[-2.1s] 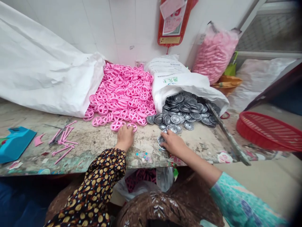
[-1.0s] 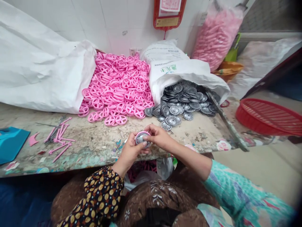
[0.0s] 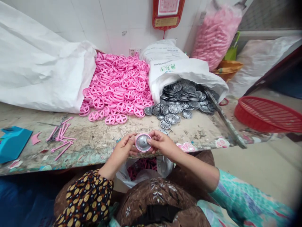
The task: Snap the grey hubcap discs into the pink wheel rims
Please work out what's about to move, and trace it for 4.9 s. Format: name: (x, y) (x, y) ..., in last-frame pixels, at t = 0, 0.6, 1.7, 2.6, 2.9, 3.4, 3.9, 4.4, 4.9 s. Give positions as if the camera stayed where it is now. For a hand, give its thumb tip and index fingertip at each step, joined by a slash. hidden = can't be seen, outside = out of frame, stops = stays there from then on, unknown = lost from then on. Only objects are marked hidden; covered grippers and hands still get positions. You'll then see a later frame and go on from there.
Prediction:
pink wheel rim: (110, 120) (110, 119) (141, 133) hidden hidden hidden hidden hidden hidden
grey hubcap disc: (163, 132) (160, 133) (140, 132) hidden hidden hidden hidden hidden hidden
pink wheel rim: hidden hidden (110, 118) (110, 119) (110, 120) (136, 116) (143, 122) (142, 162) hidden
grey hubcap disc: (165, 124) (165, 124) (165, 124) (158, 123) (153, 125) (139, 117) (144, 127) (143, 166) hidden
pink wheel rim: hidden hidden (117, 119) (117, 119) (117, 119) (117, 119) (117, 119) (117, 119) (132, 123)
left hand: (136, 137)/(137, 135) (120, 122)/(121, 122) (143, 135)/(140, 134) (115, 123)/(114, 122) (114, 120)/(109, 119) (133, 116)/(132, 116) (144, 125)/(141, 122) (132, 135)/(132, 131) (134, 125)/(130, 120)
right hand: (145, 142)/(148, 140) (161, 139)/(161, 136) (143, 135)/(143, 132) (160, 126)/(159, 126) (157, 122)/(154, 121) (141, 116)/(141, 113) (144, 125)/(142, 121) (146, 161)/(143, 160) (163, 111)/(164, 105)

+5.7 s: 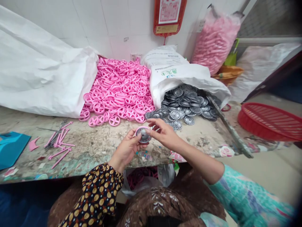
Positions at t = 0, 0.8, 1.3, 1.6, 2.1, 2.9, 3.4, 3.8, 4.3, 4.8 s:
pink wheel rim: hidden (140, 118) (141, 124) (140, 139) (142, 137) (140, 141) (146, 139) (143, 173) hidden hidden
grey hubcap disc: hidden (156, 129) (156, 123) (141, 137) (142, 139) (140, 143) (146, 142) (143, 174) hidden hidden
pink wheel rim: hidden hidden hidden (141, 119) (141, 119) (141, 119) (141, 119) (141, 119) (141, 119) (140, 141)
grey hubcap disc: hidden hidden hidden hidden hidden hidden hidden (169, 130) (168, 130) (150, 133)
left hand: (143, 135)/(142, 131) (136, 133)/(138, 131) (137, 130)/(139, 130) (139, 143)/(136, 135) (142, 143)/(142, 137) (143, 146)/(139, 141) (145, 138)/(142, 137) (142, 160)/(143, 158) (138, 124)/(140, 121) (138, 144)/(136, 136)
right hand: (148, 133)/(145, 126) (156, 142)/(150, 138) (157, 125)/(155, 124) (143, 133)/(142, 131) (143, 139)/(142, 137) (144, 143)/(143, 139) (146, 137)/(144, 136) (144, 171)/(142, 168) (170, 131)/(171, 126) (150, 131)/(150, 127)

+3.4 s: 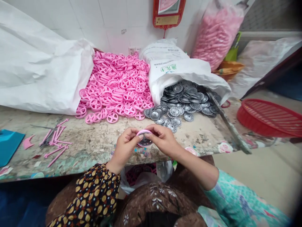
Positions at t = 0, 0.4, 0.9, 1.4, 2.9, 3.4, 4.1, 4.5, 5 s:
pink wheel rim: (144, 136) (141, 170) hidden hidden hidden hidden hidden hidden hidden
grey hubcap disc: (144, 139) (142, 172) hidden hidden hidden hidden hidden hidden hidden
pink wheel rim: (139, 115) (139, 115) (139, 116) (139, 138) hidden hidden hidden hidden hidden
grey hubcap disc: hidden (168, 127) (167, 127) (148, 130) hidden hidden hidden hidden hidden
pink wheel rim: hidden hidden hidden (128, 122) (128, 122) (135, 133) (134, 139) (139, 165) hidden
grey hubcap disc: hidden hidden hidden hidden (163, 127) (152, 127) (134, 141) (140, 166) hidden
left hand: (144, 136)/(141, 134) (140, 158)/(141, 155) (137, 121)/(138, 118) (136, 141)/(135, 133) (130, 122)/(124, 119) (136, 141)/(132, 131) (135, 144)/(135, 140) (134, 163)/(137, 156) (120, 101)/(113, 92)
right hand: (145, 134)/(143, 133) (142, 169)/(140, 166) (169, 128)/(170, 122) (149, 128)/(149, 124) (161, 131)/(161, 126) (154, 123)/(152, 120) (136, 138)/(135, 138) (139, 162)/(137, 161) (133, 106)/(136, 94)

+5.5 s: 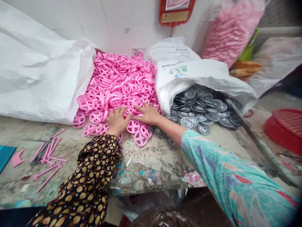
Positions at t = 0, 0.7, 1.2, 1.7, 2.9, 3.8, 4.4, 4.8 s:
pink wheel rim: (141, 138) (141, 138) (140, 158) (137, 153) (151, 192) hidden hidden hidden
grey hubcap disc: hidden hidden (167, 140) (169, 141) (154, 201) hidden hidden hidden
pink wheel rim: hidden hidden (131, 148) (131, 148) (131, 148) (134, 152) (149, 172) (153, 217)
grey hubcap disc: hidden hidden (160, 140) (160, 140) (160, 140) (150, 147) (149, 171) hidden
left hand: (130, 113)/(126, 108) (125, 146)/(119, 134) (142, 170)/(141, 168) (135, 162)/(132, 163) (141, 168)/(140, 161) (130, 154)/(131, 150) (149, 168)/(148, 164) (146, 160)/(148, 154)
right hand: (133, 118)/(135, 106) (149, 135)/(147, 122) (166, 148)/(165, 140) (171, 145)/(167, 137) (154, 198)/(151, 191) (156, 146)/(152, 139) (153, 168)/(149, 161) (163, 170)/(156, 162)

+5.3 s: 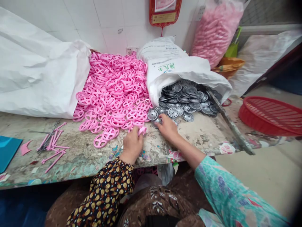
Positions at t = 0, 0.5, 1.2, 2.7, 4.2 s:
pink wheel rim: (142, 131) (142, 140) (138, 182) hidden hidden
grey hubcap disc: (158, 120) (142, 141) hidden hidden hidden
pink wheel rim: hidden hidden (138, 133) (138, 177) hidden
grey hubcap disc: hidden (148, 126) (149, 126) (139, 179) hidden
pink wheel rim: hidden hidden hidden (137, 128) (141, 138)
grey hubcap disc: hidden hidden hidden (163, 128) (141, 142)
left hand: (142, 133)/(140, 130) (142, 137)/(142, 135) (137, 136)/(132, 131) (131, 144)/(131, 142) (140, 138)/(137, 136)
right hand: (156, 122)/(159, 118) (144, 138)/(143, 130) (147, 138)/(145, 133) (140, 169)/(138, 162) (141, 138)/(140, 135)

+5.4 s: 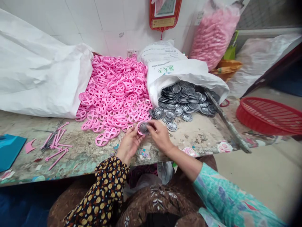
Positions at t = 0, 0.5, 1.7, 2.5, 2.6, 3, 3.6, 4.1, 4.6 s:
pink wheel rim: (142, 129) (143, 145) (143, 159) hidden hidden hidden hidden hidden hidden
grey hubcap disc: (144, 127) (143, 147) (143, 161) hidden hidden hidden hidden hidden hidden
pink wheel rim: hidden (127, 128) (127, 128) (139, 141) (140, 141) (139, 139) (143, 151) (142, 144) (141, 170)
grey hubcap disc: (172, 126) (172, 126) (172, 126) (170, 125) (164, 125) (140, 140) (142, 152) (142, 147) (142, 171)
left hand: (139, 128)/(139, 127) (143, 145)/(140, 144) (142, 154)/(141, 154) (136, 141)/(135, 134) (138, 142)/(137, 136) (141, 143)/(139, 137) (145, 147)/(140, 147) (142, 144)/(139, 142) (141, 154)/(139, 153)
right hand: (150, 125)/(147, 122) (144, 144)/(143, 142) (144, 156)/(141, 155) (170, 128)/(168, 126) (164, 127)/(161, 125) (145, 137)/(142, 136) (145, 146)/(144, 145) (145, 144)/(142, 135) (144, 165)/(140, 163)

